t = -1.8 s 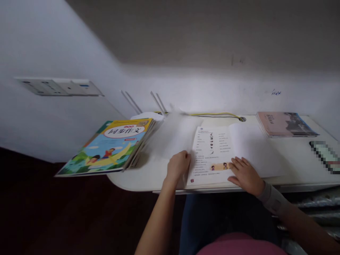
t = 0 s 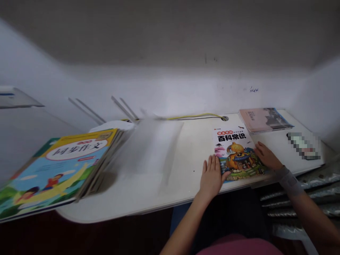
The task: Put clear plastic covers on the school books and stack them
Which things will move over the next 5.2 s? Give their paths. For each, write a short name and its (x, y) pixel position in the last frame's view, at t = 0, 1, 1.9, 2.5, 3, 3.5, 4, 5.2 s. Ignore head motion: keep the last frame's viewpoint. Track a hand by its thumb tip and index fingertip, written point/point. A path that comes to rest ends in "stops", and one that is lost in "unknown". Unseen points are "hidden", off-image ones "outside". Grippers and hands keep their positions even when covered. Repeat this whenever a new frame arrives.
white illustrated encyclopedia book: (238, 154) (230, 153) (229, 153) (224, 155) (227, 154) (225, 154) (224, 154) (222, 154)
clear plastic book cover: (194, 156) (191, 158) (187, 159) (181, 158) (183, 157) (181, 157) (181, 157) (179, 163)
left hand: (229, 171)/(218, 157) (195, 167)/(192, 154) (191, 168)/(184, 158) (194, 172)/(190, 160) (196, 171)/(189, 159) (192, 174)/(193, 161) (191, 174)/(194, 164) (209, 168)/(204, 154)
right hand: (254, 149)/(253, 146) (207, 168)/(204, 156) (196, 166)/(193, 157) (198, 135)/(199, 122) (204, 137)/(204, 131) (200, 137)/(201, 129) (210, 156)/(209, 140) (214, 144)/(212, 135)

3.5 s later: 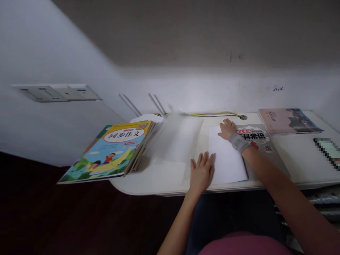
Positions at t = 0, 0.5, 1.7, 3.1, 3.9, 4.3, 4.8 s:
white illustrated encyclopedia book: (243, 152) (243, 152) (240, 152) (238, 155) (238, 154) (236, 156) (231, 148)
clear plastic book cover: (202, 150) (202, 150) (200, 155) (207, 159) (211, 157) (210, 158) (227, 141)
left hand: (211, 166)/(212, 155) (210, 166)/(213, 158) (228, 163)/(223, 149) (239, 171)/(225, 158) (208, 162)/(203, 152) (187, 161)/(186, 159) (226, 160)/(226, 141)
right hand: (219, 133)/(220, 126) (229, 152)/(228, 137) (233, 141)/(231, 132) (228, 152)/(228, 140) (226, 160)/(229, 145) (226, 191)/(230, 166) (250, 174)/(244, 169)

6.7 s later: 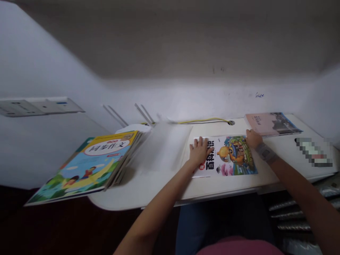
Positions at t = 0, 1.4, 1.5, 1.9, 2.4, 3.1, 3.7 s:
left hand: (212, 147)/(205, 138) (196, 138)/(191, 133) (198, 138)/(194, 132) (200, 138)/(197, 137) (199, 140)/(197, 139) (214, 141)/(213, 137) (208, 136)/(204, 139)
right hand: (244, 137)/(245, 134) (235, 141)/(235, 137) (235, 140)/(235, 136) (239, 135)/(237, 134) (236, 135)/(239, 136) (226, 143)/(225, 136) (236, 142)/(236, 134)

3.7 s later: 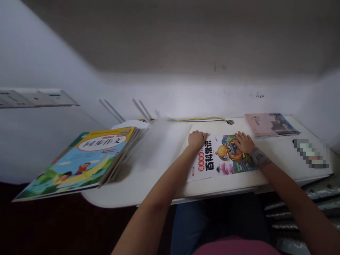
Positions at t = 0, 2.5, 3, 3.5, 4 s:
white illustrated encyclopedia book: (222, 156) (273, 124) stops
clear plastic book cover: (222, 156) (273, 124) stops
clear plastic book cover: hidden (164, 144) (163, 145) (164, 146) (221, 130)
left hand: (206, 134)/(203, 138) (251, 119)/(250, 118) (173, 160)/(173, 162) (169, 156)/(166, 161) (211, 140)/(217, 135)
right hand: (235, 141)/(235, 134) (240, 141)/(237, 140) (241, 141)/(237, 138) (226, 156)/(222, 154) (217, 155)/(225, 141)

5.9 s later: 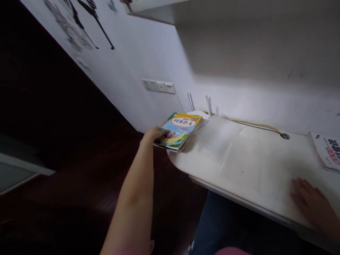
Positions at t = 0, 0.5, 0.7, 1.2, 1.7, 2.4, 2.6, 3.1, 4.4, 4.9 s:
clear plastic book cover: (260, 164) (260, 164) (260, 164) (260, 164) (260, 164) (260, 164) (260, 164) (260, 164) (281, 165) (288, 164)
yellow and blue composition book: hidden hidden hidden (286, 139) (292, 170) (279, 156) (264, 150) (246, 159) (246, 148) (248, 147)

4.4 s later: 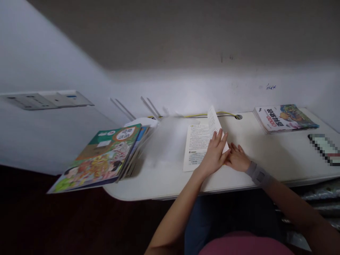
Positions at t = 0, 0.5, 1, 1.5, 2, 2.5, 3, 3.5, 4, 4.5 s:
clear plastic book cover: (240, 145) (242, 143) (242, 140) (249, 143) (251, 143) (252, 143) (250, 142) (251, 142) (249, 141) (247, 142)
yellow and blue composition book: (205, 143) (206, 141) (209, 138) (211, 141) (213, 143) stops
left hand: (229, 150)/(228, 133) (234, 155)/(229, 137) (215, 156)/(208, 140) (248, 161)/(243, 149) (253, 162)/(247, 149) (255, 166)/(247, 152) (244, 136)/(241, 129) (244, 137)/(240, 131) (245, 142)/(243, 130) (242, 152)/(238, 139)
right hand: (222, 162)/(223, 149) (234, 146)/(228, 150) (233, 148)/(235, 156) (248, 160)/(246, 150) (249, 159)/(248, 149) (248, 160)/(247, 148) (247, 160)/(247, 148) (247, 161)/(247, 149) (250, 159)/(248, 147) (247, 146)/(247, 135)

